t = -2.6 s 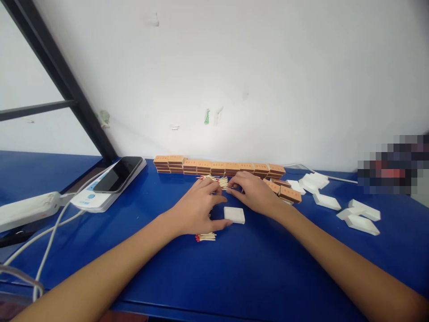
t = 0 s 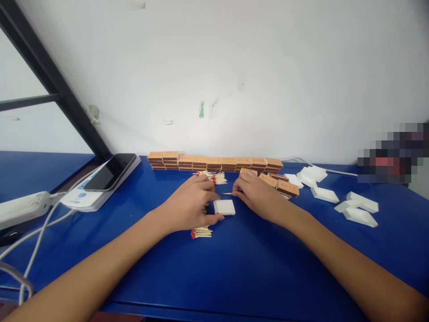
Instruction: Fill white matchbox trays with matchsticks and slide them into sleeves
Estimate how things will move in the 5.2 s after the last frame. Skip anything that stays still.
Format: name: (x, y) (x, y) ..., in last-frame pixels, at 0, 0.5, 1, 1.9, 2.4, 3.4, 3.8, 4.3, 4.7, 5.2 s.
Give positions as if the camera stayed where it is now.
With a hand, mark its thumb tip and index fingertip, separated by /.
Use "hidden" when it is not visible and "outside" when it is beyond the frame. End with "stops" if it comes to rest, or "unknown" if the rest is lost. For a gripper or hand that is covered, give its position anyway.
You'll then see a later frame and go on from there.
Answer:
white matchbox tray: (225, 207) (222, 207) (221, 207) (221, 204) stops
red-tipped matchstick: (228, 194) (226, 205) (223, 212) hidden hidden hidden hidden hidden hidden hidden
small bunch of matchsticks: hidden hidden hidden (222, 187) (224, 188) (226, 188) (225, 187) (219, 201) hidden hidden
left hand: (224, 219)/(221, 204) (224, 218)/(216, 207) (224, 220)/(217, 207) (221, 214)/(216, 203) (222, 213)/(215, 202) (221, 213)/(215, 202) (221, 215)/(216, 202) (220, 210)/(213, 200) stops
right hand: (234, 189)/(236, 195) (225, 203)/(226, 208) (228, 208)/(234, 213) (225, 184)/(226, 187) (229, 187)/(232, 191) (233, 187)/(235, 193) (228, 186)/(230, 187) (223, 194)/(226, 199) (224, 184)/(224, 185) (226, 188)/(226, 190)

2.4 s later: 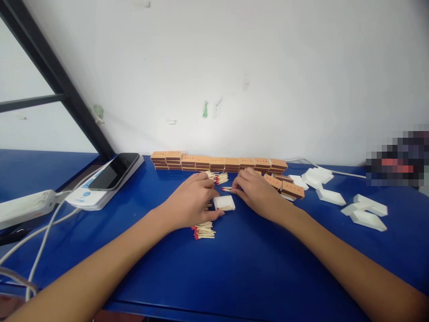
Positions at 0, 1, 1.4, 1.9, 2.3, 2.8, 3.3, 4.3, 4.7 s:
small bunch of matchsticks: (227, 189) (230, 189) (228, 187) (223, 201) hidden hidden hidden hidden hidden
right hand: (233, 188)/(235, 192) (237, 188)/(239, 194) (232, 187)/(233, 188) (227, 195)/(230, 200) (228, 184)/(228, 185) (229, 188)/(230, 191) (227, 189)/(228, 188) (231, 184)/(231, 187) (228, 186)/(229, 188)

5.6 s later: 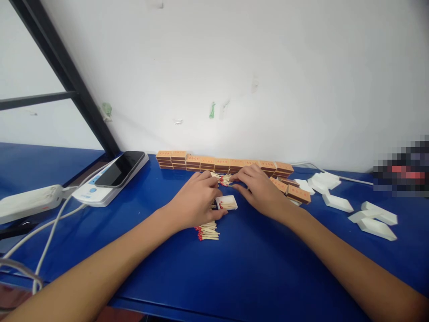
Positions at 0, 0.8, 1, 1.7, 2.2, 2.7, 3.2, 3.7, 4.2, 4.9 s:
right hand: (234, 186)/(231, 185) (234, 186)/(234, 187) (233, 186)/(234, 187) (231, 189)/(232, 191) (231, 193)/(233, 199) (234, 186)/(238, 190) (234, 184)/(227, 182) (233, 188)/(236, 190) (232, 190)/(233, 193) (233, 193)/(235, 195)

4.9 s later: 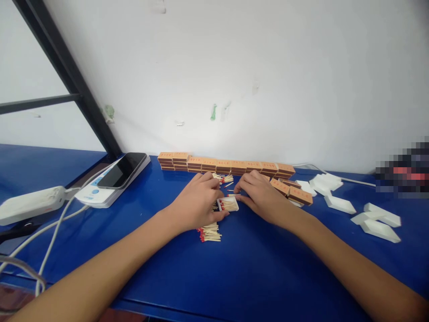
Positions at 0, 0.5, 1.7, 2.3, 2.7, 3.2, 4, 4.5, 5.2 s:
red-tipped matchstick: (232, 195) (230, 204) hidden hidden hidden hidden hidden hidden hidden
small bunch of matchsticks: hidden hidden hidden (233, 190) (233, 191) (234, 192) (230, 202) hidden hidden
right hand: (236, 194)/(238, 196) (234, 197)/(237, 201) (233, 184)/(227, 180) (239, 188)/(240, 191) (238, 190)/(239, 192) (238, 193)/(239, 195) (235, 198)/(237, 203) (239, 192)/(242, 196) (242, 182)/(245, 185)

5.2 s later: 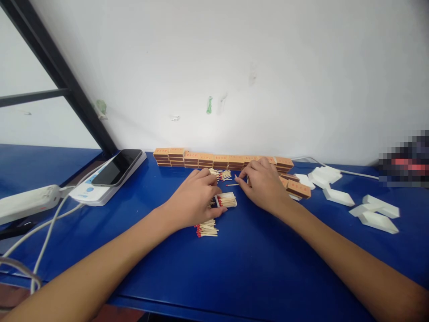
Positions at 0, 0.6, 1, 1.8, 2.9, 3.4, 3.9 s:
right hand: (238, 176)/(242, 180) (241, 182)/(243, 186) (242, 182)/(244, 187) (232, 181)/(231, 181) (228, 191)/(232, 195) (233, 191)/(233, 195) (232, 184)/(235, 187)

